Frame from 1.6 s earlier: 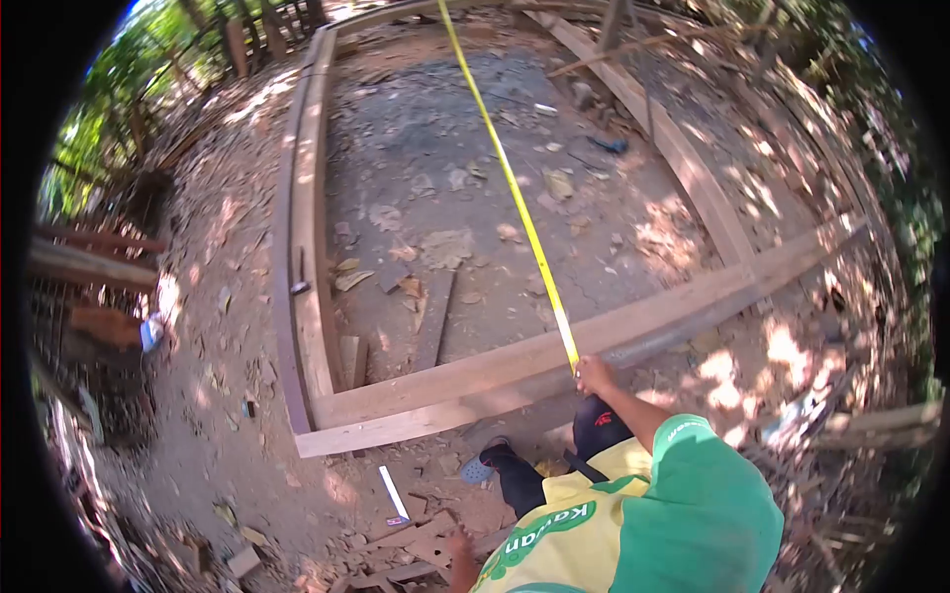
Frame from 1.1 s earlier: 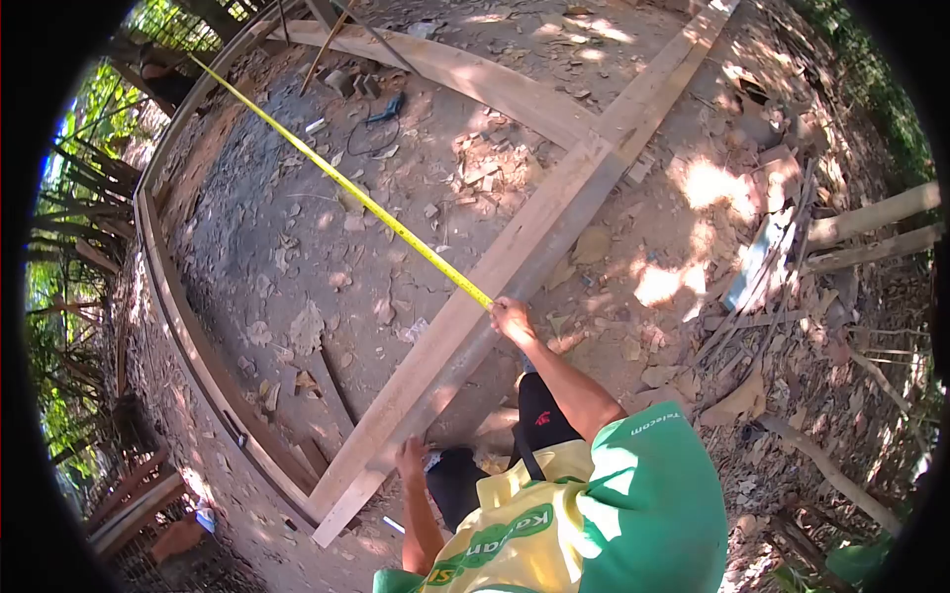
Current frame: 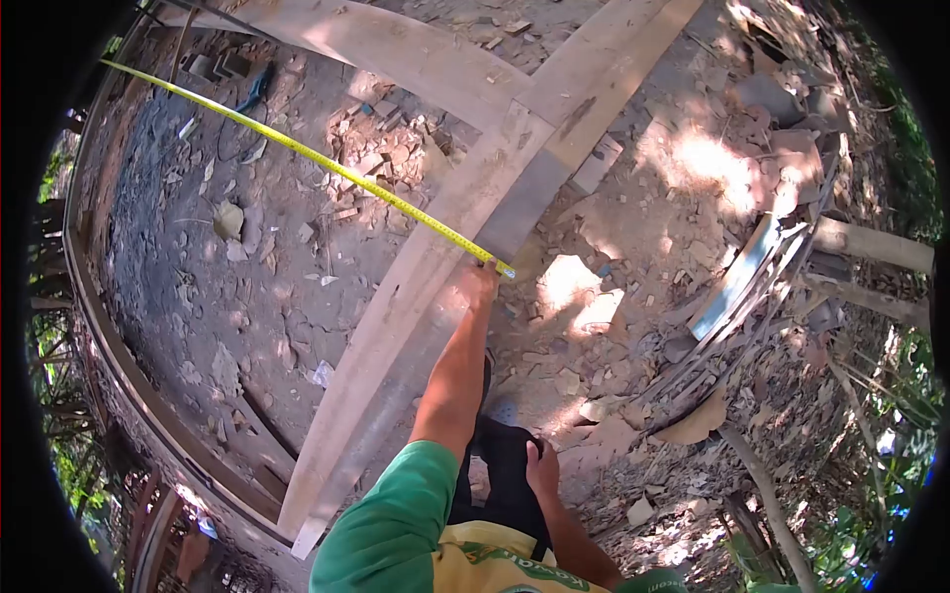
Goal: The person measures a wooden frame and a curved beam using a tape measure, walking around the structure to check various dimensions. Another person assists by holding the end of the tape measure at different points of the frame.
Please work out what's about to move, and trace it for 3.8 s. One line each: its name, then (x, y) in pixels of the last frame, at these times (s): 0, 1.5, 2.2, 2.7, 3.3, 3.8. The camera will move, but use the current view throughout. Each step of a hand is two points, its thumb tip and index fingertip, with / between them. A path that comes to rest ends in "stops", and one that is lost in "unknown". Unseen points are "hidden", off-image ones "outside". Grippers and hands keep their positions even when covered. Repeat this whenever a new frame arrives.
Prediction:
yellow tape measure: (315, 156) (316, 139) (315, 136) (312, 136) (317, 137) (321, 137)
right hand: (528, 444)/(547, 435) (579, 425)/(595, 421) stops

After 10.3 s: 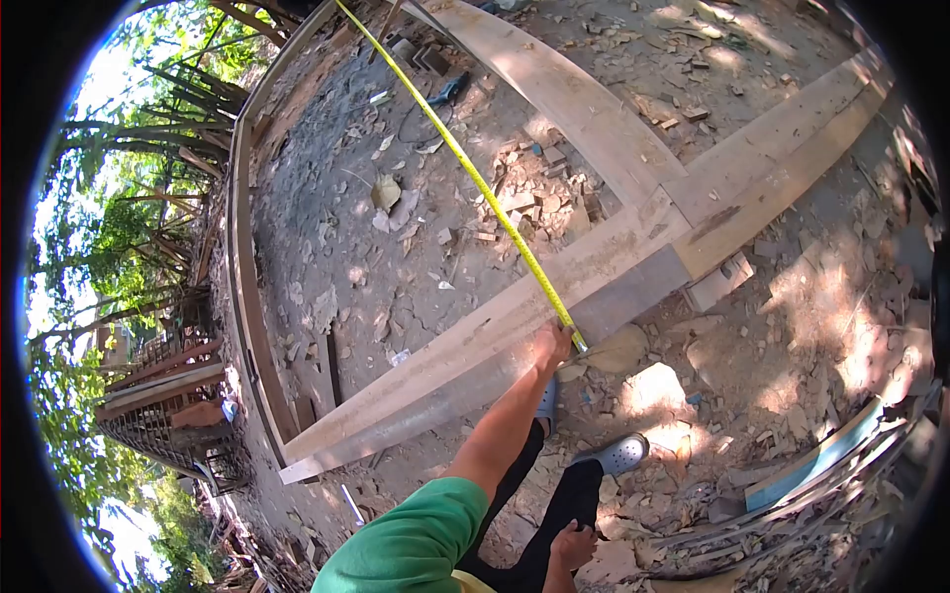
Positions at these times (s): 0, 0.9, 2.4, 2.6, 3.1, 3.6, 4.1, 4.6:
yellow tape measure: (471, 169) (472, 183) (276, 226) (263, 244) (247, 295) (319, 158) stops
left hand: (572, 327)/(562, 330) (556, 333)/(557, 336) (371, 418)/(380, 420) (349, 411)/(359, 411) (327, 409)/(334, 385) (294, 434)/(315, 422) (313, 524)/(331, 524) (258, 433)/(270, 435)
right hand: (576, 525)/(586, 533) (577, 525)/(587, 531) (492, 513)/(524, 509) (495, 509)/(532, 506) (474, 489)/(502, 483) (355, 405)/(380, 410) (246, 257)/(257, 256) (273, 275)/(283, 272)

